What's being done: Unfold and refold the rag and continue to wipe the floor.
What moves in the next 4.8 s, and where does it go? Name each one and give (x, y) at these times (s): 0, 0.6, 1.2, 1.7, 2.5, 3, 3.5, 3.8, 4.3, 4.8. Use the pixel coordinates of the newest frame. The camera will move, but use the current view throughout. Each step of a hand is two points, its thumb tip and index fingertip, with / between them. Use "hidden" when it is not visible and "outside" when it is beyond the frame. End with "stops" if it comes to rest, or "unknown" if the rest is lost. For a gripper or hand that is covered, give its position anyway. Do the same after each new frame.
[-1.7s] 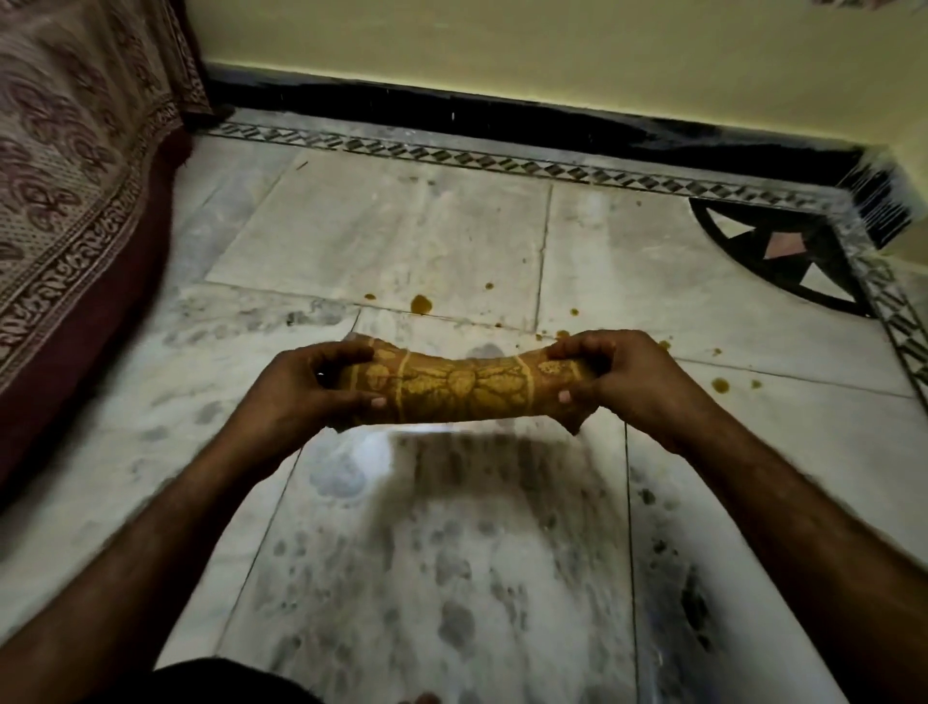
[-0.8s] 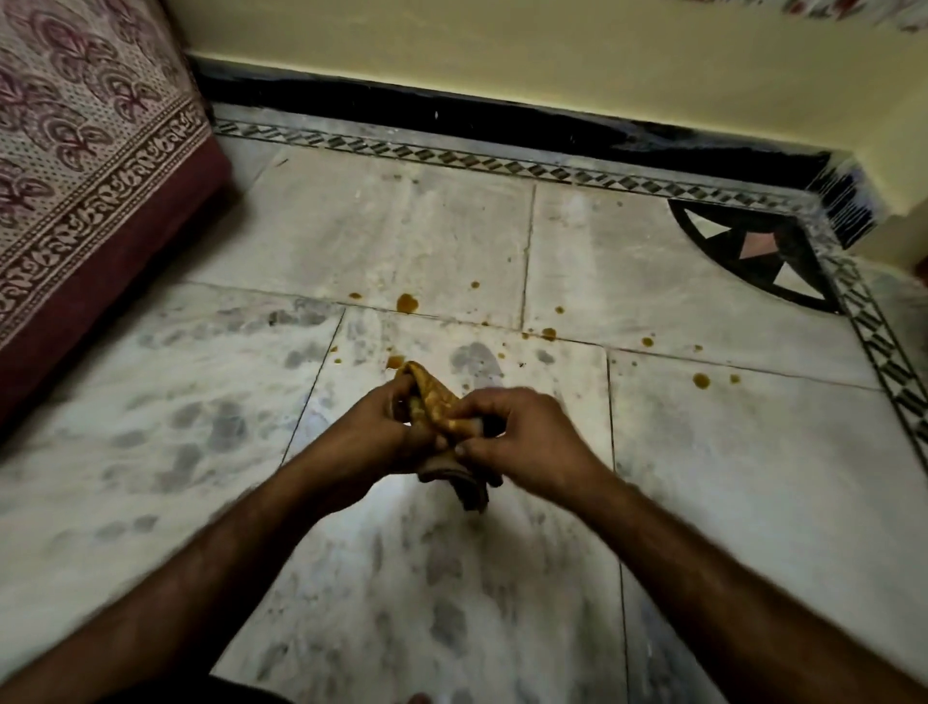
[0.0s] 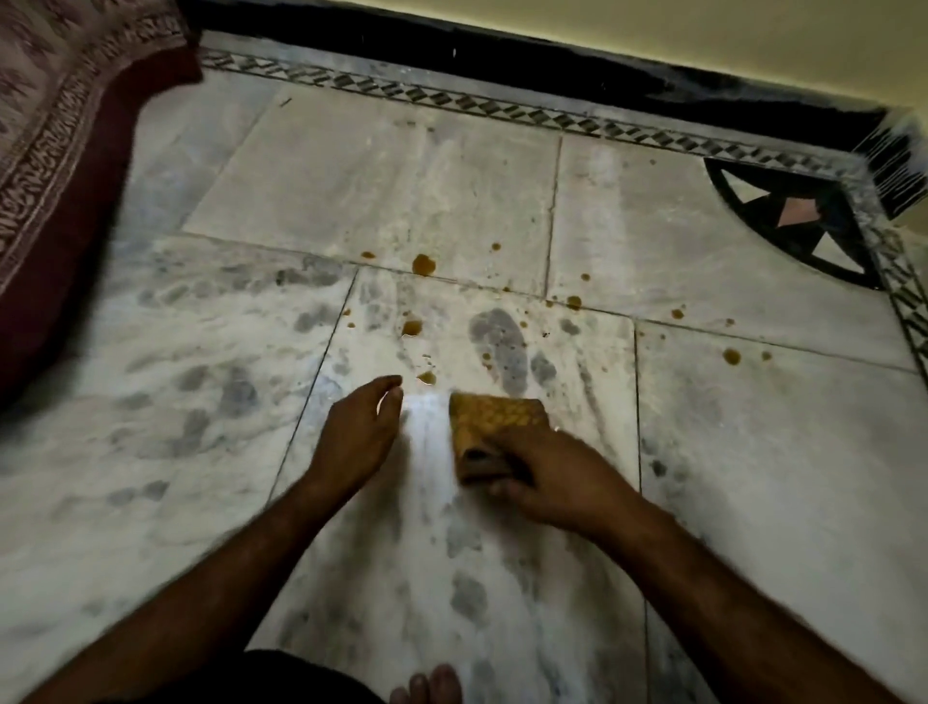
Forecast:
yellow patterned rag: (497, 437) (483, 454) (438, 394) (461, 383) (466, 344) (396, 324) (341, 303) (327, 289) (394, 374) (431, 352)
left hand: (396, 389)/(402, 381) (390, 428)/(372, 388) (377, 427)/(363, 386) (376, 425)/(362, 384) (340, 393)/(321, 365) (333, 395)/(310, 365) (332, 402)/(300, 365) (334, 404)/(298, 364) (327, 387)/(296, 360) (359, 336)/(344, 312)
right hand: (491, 481)/(489, 449) (448, 450)/(455, 398) (404, 389)/(423, 349) (430, 384)/(442, 343) (437, 342)/(455, 308) (363, 326)/(369, 288) (304, 311)/(299, 281) (307, 304)/(282, 282) (368, 409)/(345, 391) (414, 370)/(401, 339)

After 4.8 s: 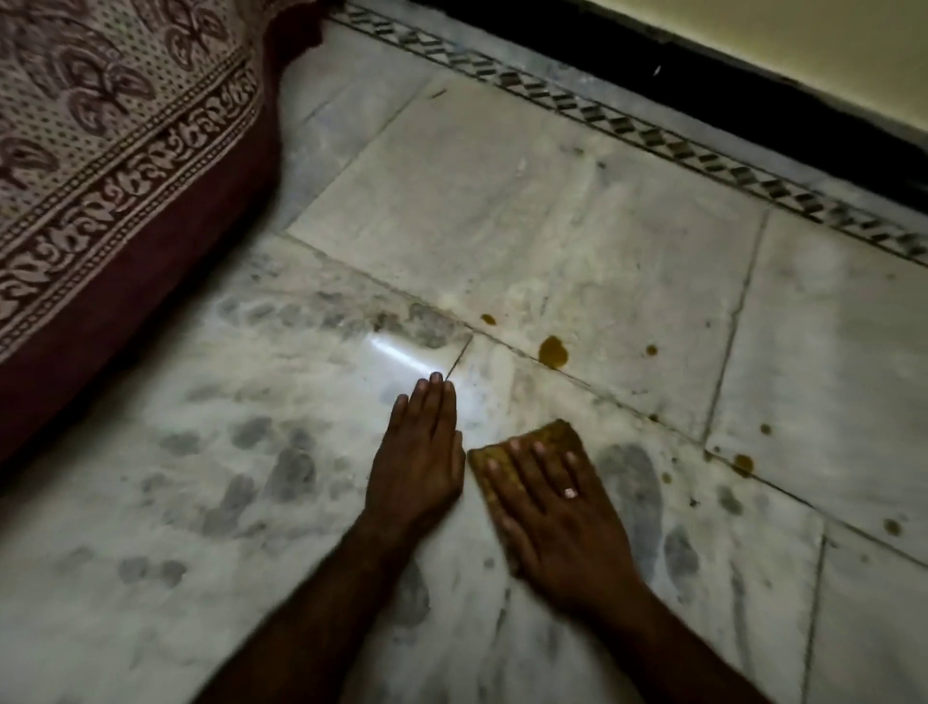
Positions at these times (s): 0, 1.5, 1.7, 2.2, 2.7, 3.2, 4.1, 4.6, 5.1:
yellow patterned rag: (539, 491) (534, 358) (506, 301) (537, 338) (590, 432) (683, 504) (792, 541) (866, 591) (925, 633)
left hand: (452, 433)/(441, 390) (442, 404)/(427, 358) (447, 405)/(430, 355) (450, 407)/(437, 360) (468, 412)/(454, 376) (603, 482)/(600, 436) (624, 494)/(620, 441) (753, 553)/(770, 506) (758, 554)/(764, 506)
right hand: (511, 509)/(503, 455) (513, 362)/(504, 322) (469, 296)/(473, 259) (500, 334)/(504, 294) (548, 423)/(559, 375) (637, 487)/(656, 439) (753, 511)/(786, 471) (819, 558)/(854, 517) (879, 591)/(925, 555)

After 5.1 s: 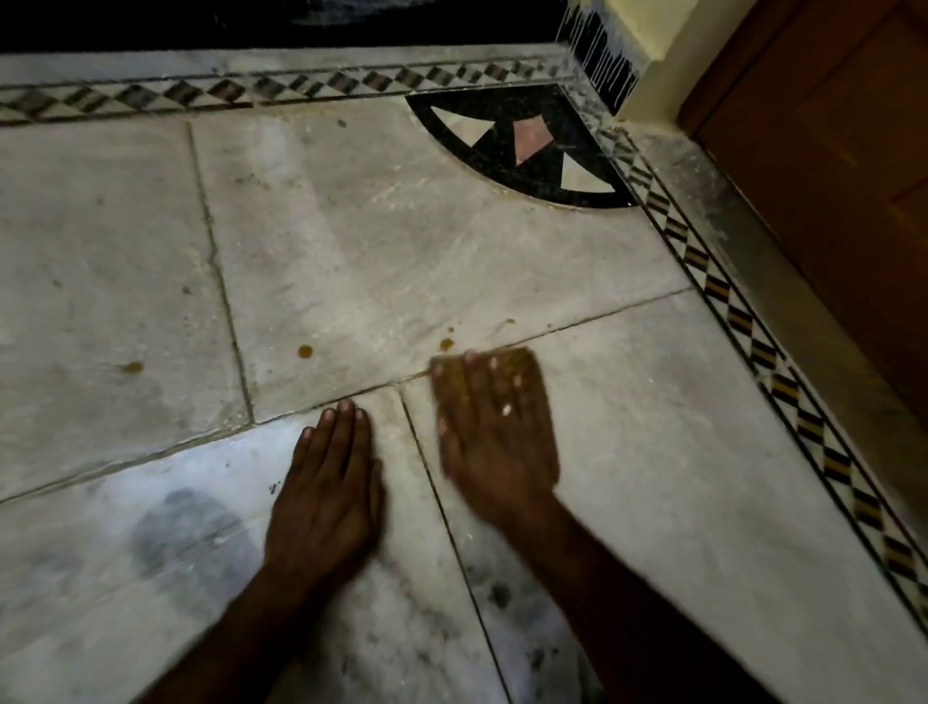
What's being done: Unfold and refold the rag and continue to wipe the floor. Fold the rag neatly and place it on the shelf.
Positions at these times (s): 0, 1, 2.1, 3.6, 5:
yellow patterned rag: (493, 415) (505, 333) (291, 429) (504, 414) outside
left hand: (368, 466)/(353, 417) (402, 421)/(383, 370) (157, 471)/(103, 435) (166, 464)/(141, 417) unknown
right hand: (455, 411)/(458, 358) (472, 320)/(481, 280) (248, 447)/(219, 398) (459, 436)/(484, 399) (384, 477)/(343, 419)

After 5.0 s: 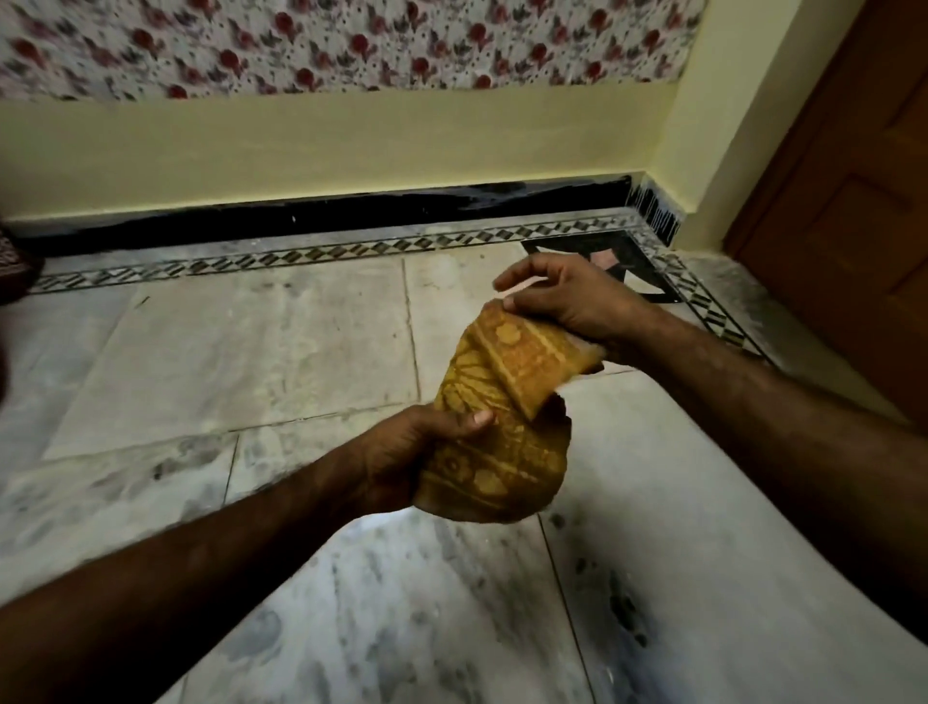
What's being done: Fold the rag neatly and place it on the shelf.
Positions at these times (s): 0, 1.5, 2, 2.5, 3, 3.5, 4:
yellow patterned rag: (500, 418) (453, 336) (455, 351) (437, 342) (413, 237) hidden hidden
left hand: (504, 424)/(513, 424) (412, 311)/(407, 277) (432, 376)/(415, 281) (414, 331)/(408, 301) (400, 246)/(387, 197) unknown
right hand: (505, 299)/(497, 292) (493, 266)/(487, 274) (506, 291)/(471, 303) (451, 332)/(452, 310) (438, 213)/(451, 196) unknown

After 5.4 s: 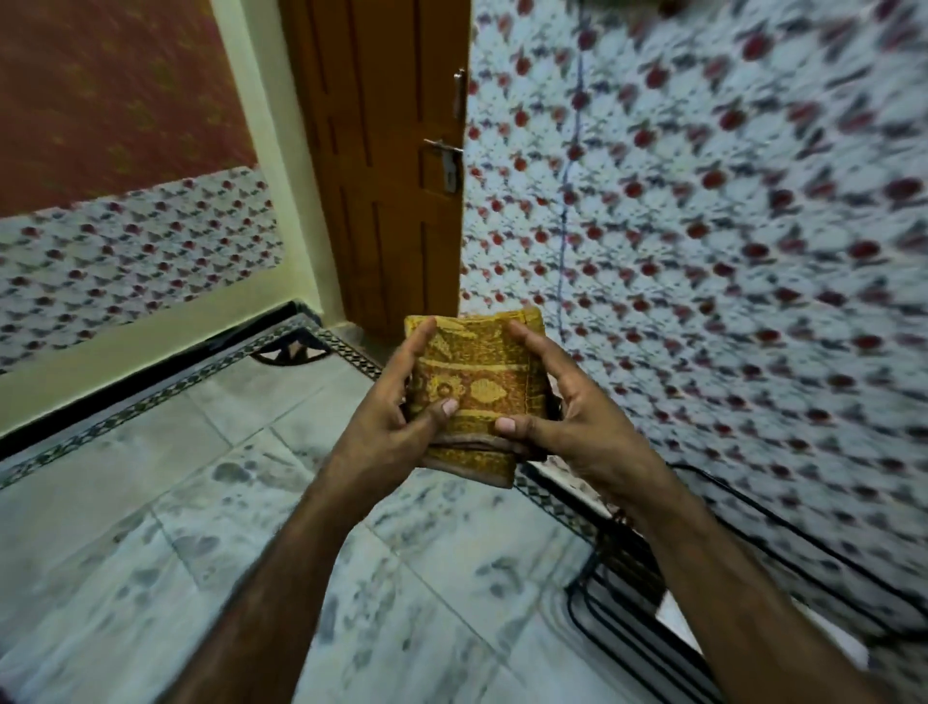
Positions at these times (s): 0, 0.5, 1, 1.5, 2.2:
yellow patterned rag: (476, 392) (768, 500) outside outside (824, 668)
left hand: (454, 397)/(435, 317) (738, 500)/(723, 405) outside (921, 632)/(923, 572) (824, 687)/(810, 628)
right hand: (491, 418)/(506, 324) (785, 538)/(820, 433) outside outside (832, 697)/(854, 662)

